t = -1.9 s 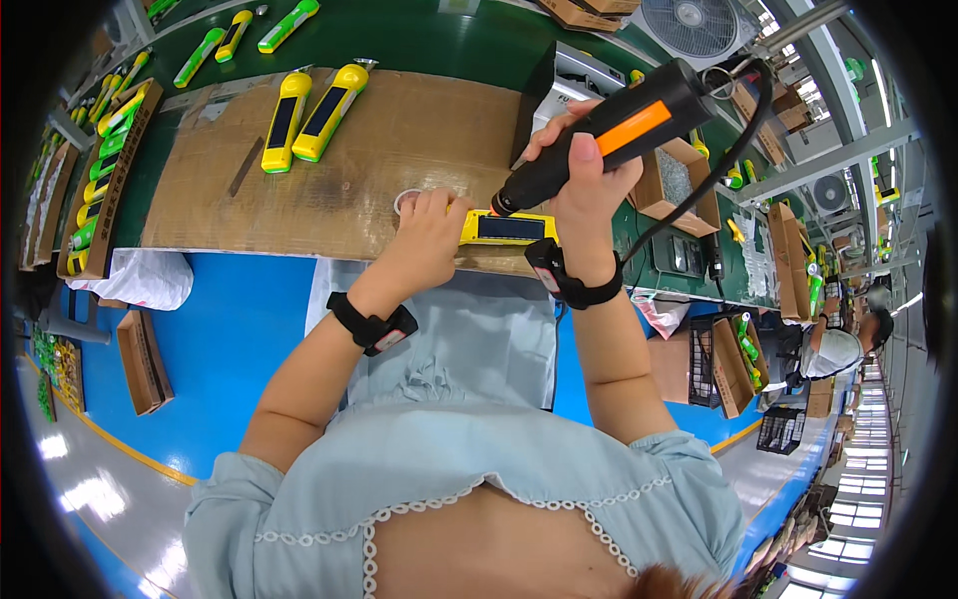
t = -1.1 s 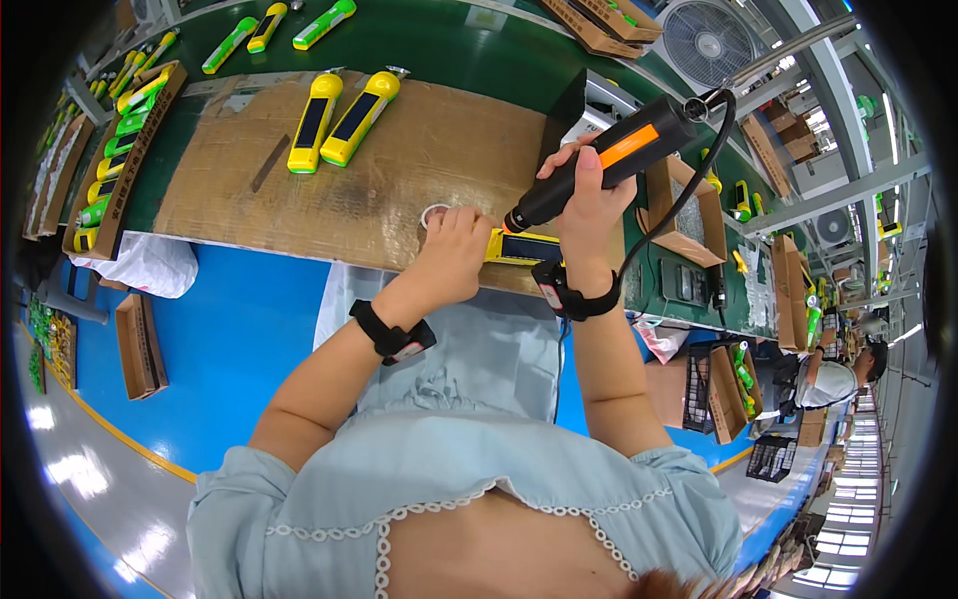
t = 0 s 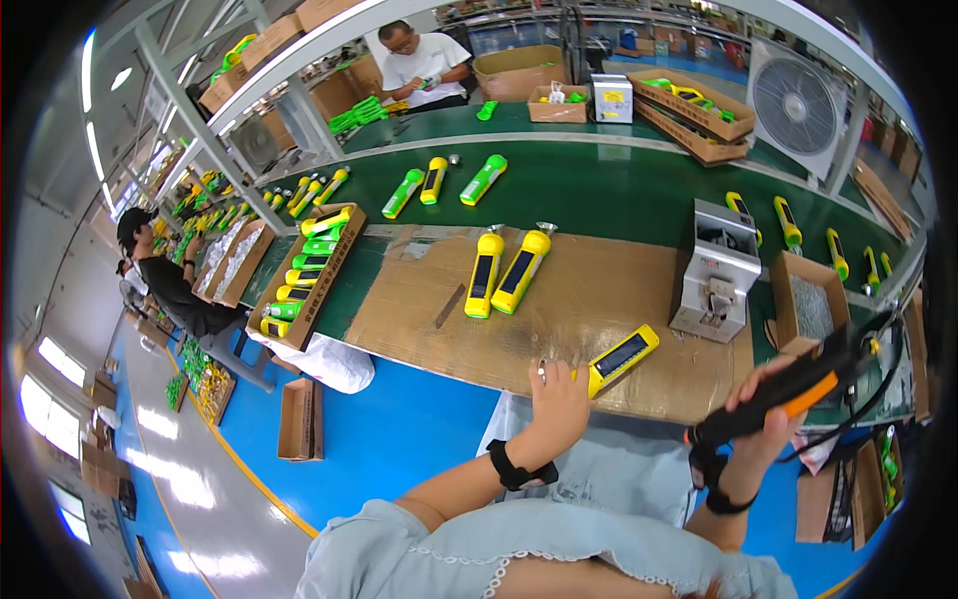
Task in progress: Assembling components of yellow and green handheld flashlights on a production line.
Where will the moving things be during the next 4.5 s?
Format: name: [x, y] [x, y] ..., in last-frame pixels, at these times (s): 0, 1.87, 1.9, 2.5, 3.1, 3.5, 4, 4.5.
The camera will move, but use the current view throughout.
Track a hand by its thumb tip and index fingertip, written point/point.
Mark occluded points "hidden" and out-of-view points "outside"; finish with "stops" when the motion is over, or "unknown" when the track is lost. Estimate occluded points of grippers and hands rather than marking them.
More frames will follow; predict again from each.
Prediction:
black and orange electric screwdriver: [775, 397] [794, 264] [791, 263] [752, 328] [733, 321] [726, 305] [787, 253] [761, 296]
yellow and green flashlight: [606, 367] [655, 213] stops
yellow and green flashlight: [519, 271] [618, 361] [619, 361] [620, 346] [617, 350] [620, 343] [623, 381] [625, 379]
left hand: [593, 397]/[583, 362] [604, 384]/[608, 358] [606, 383]/[607, 359] [641, 370]/[644, 342] [640, 372]/[644, 342] [655, 368]/[653, 341] [664, 399]/[662, 371] [667, 396]/[668, 368]
right hand: [771, 414]/[771, 359] [794, 259]/[790, 241] [792, 255]/[786, 239] [754, 340]/[743, 308] [718, 326]/[719, 302] [696, 310]/[703, 296] [780, 233]/[784, 231] [763, 277]/[748, 271]

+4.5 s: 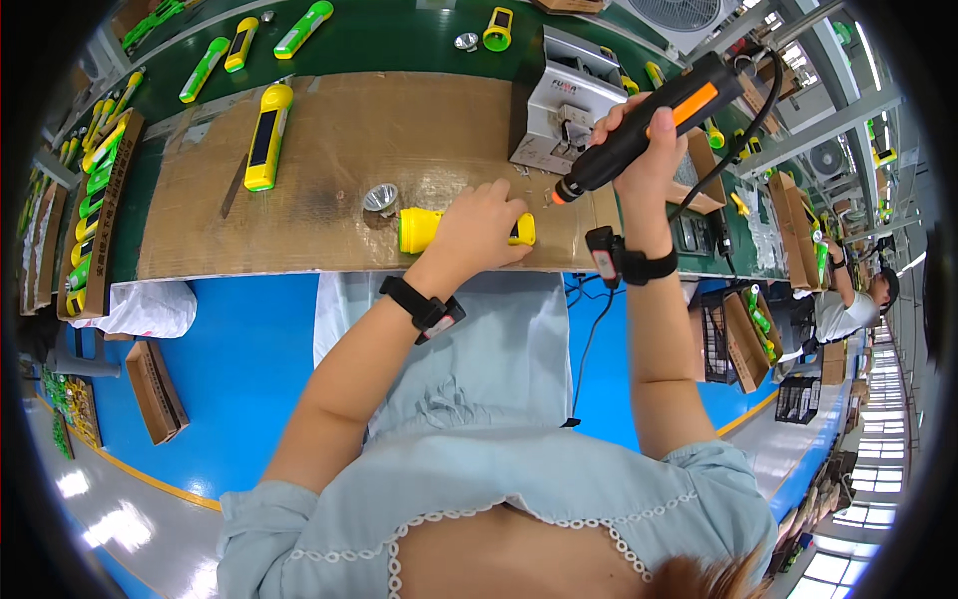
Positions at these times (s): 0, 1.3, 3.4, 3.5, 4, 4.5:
black and orange electric screwdriver: [651, 127] [604, 136] [555, 146] [557, 142] [672, 166] [661, 79]
yellow and green flashlight: [467, 229] [467, 230] [465, 231] [465, 230] [502, 240] [505, 237]
left hand: [521, 246]/[518, 213] [520, 248]/[517, 214] [467, 252]/[459, 211] [469, 247]/[462, 208] [487, 261]/[482, 221] [479, 261]/[477, 216]
right hand: [658, 105]/[630, 99] [579, 132]/[575, 132] [504, 153]/[521, 140] [509, 147]/[523, 136] [667, 167]/[648, 131] [640, 53]/[653, 66]

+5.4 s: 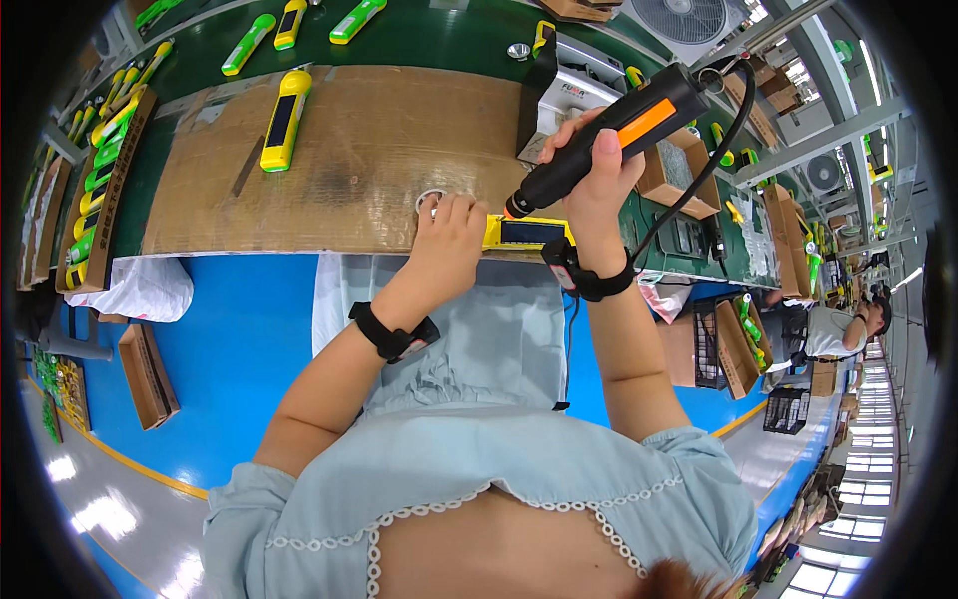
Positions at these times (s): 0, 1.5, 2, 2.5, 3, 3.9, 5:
black and orange electric screwdriver: [611, 138] [623, 140] [600, 134] [577, 129] [583, 139] [612, 162] [680, 94]
yellow and green flashlight: [506, 231] [508, 226] [504, 227] [505, 228] [496, 228] [506, 45] [506, 45]
yellow and green flashlight: [358, 16] [358, 16] [358, 16] [358, 16] [358, 16] [358, 16] [429, 196]
left hand: [468, 247]/[482, 207] [500, 245]/[492, 208] [489, 245]/[489, 206] [475, 251]/[484, 209] [460, 260]/[468, 215] [446, 51]/[424, 32] [434, 253]/[421, 206]
right hand: [607, 131]/[583, 116] [624, 118]/[609, 115] unknown

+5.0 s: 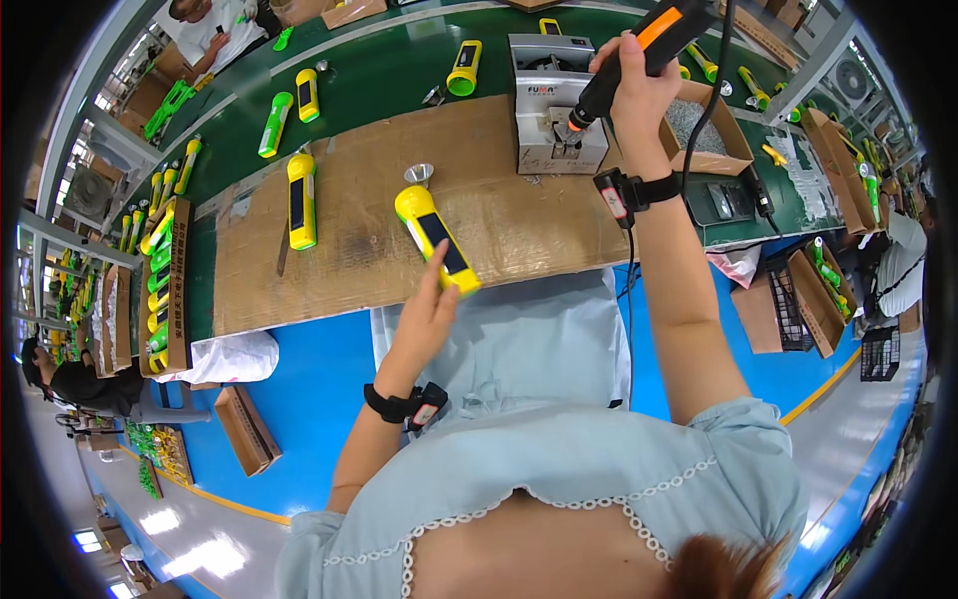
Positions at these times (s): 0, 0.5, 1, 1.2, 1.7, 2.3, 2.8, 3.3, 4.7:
black and orange electric screwdriver: [641, 52] [620, 86] [622, 55] [610, 54] [639, 159] [613, 157] [632, 148] [615, 48] [590, 132]
yellow and green flashlight: [436, 240] [459, 250] [497, 233] stops
left hand: [456, 288]/[438, 246] [501, 288]/[500, 251] [550, 246]/[531, 215] stops
right hand: [625, 36]/[620, 39] [612, 69]/[595, 66] [602, 31]/[608, 38] [589, 33]/[594, 41] [626, 161]/[614, 133] [583, 160]/[588, 145] [617, 137]/[614, 122] [591, 28]/[604, 32] [555, 130]/[568, 121]

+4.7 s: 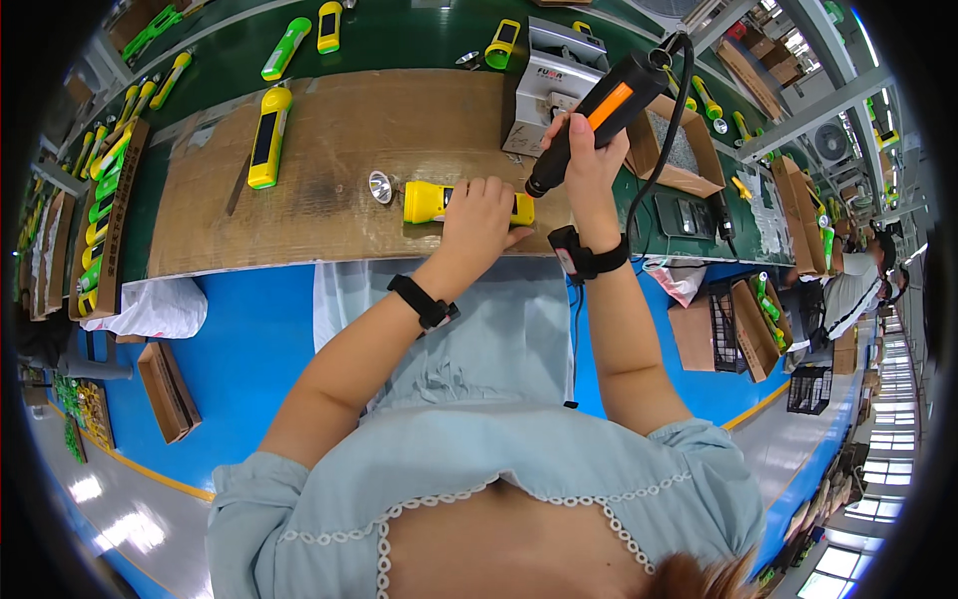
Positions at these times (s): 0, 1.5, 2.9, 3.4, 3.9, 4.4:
black and orange electric screwdriver: [596, 124] [604, 140] [664, 115] [640, 60] [650, 62] [628, 71]
yellow and green flashlight: [469, 205] [495, 214] stops
left hand: [525, 231]/[506, 196] [491, 231]/[486, 196] [489, 231]/[482, 194] [479, 231]/[479, 190] [475, 229]/[479, 191] [472, 231]/[478, 195]
right hand: [564, 115]/[576, 109] [594, 132]/[580, 114] [675, 92]/[651, 80] [626, 31]/[632, 44] [636, 33]/[646, 45] [619, 36]/[620, 50]

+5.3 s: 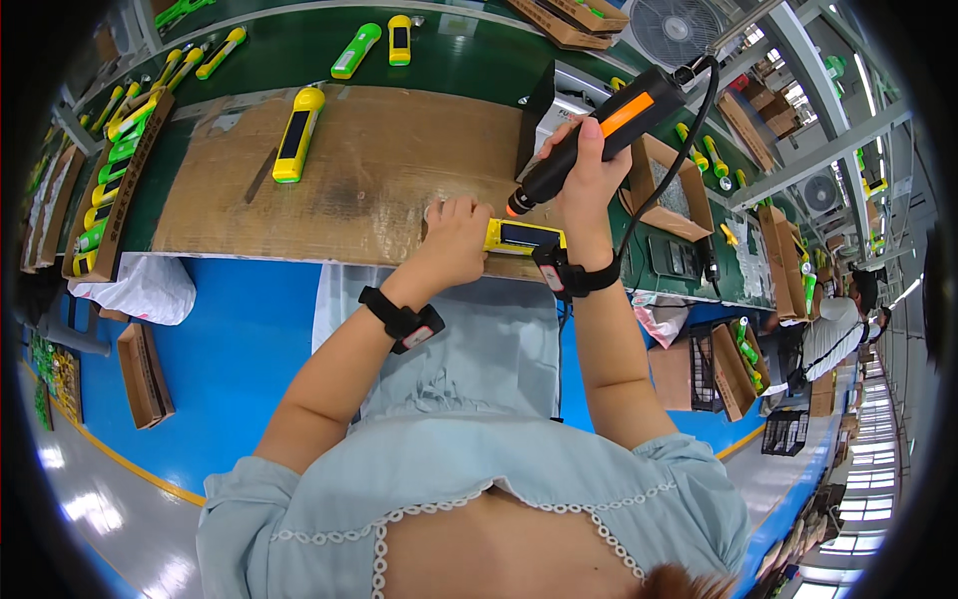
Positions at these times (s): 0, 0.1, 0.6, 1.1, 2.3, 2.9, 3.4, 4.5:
black and orange electric screwdriver: [599, 138] [588, 136] [566, 137] [641, 147] [655, 263] [640, 265] [637, 295] [644, 104]
yellow and green flashlight: [504, 235] [504, 234] [502, 233] [500, 236] [487, 64] stops
yellow and green flashlight: [355, 49] [355, 49] [355, 49] [355, 49] [361, 44] [359, 122] [346, 173] [491, 230]
yellow and green flashlight: [400, 39] [400, 39] [400, 39] [400, 39] [399, 36] [406, 116] [409, 151] [409, 151]
left hand: [476, 252]/[488, 212] [477, 251]/[488, 212] [478, 251]/[487, 212] [469, 262]/[472, 220] [388, 62]/[361, 60] [373, 148]/[350, 141] [349, 176]/[354, 155] [515, 258]/[512, 221]
right hand: [581, 117]/[577, 122] [568, 119]/[566, 123] [546, 124]/[545, 130] [655, 151]/[623, 122] [637, 265]/[637, 247] [600, 277]/[616, 249] [600, 303]/[621, 275] [630, 80]/[637, 86]

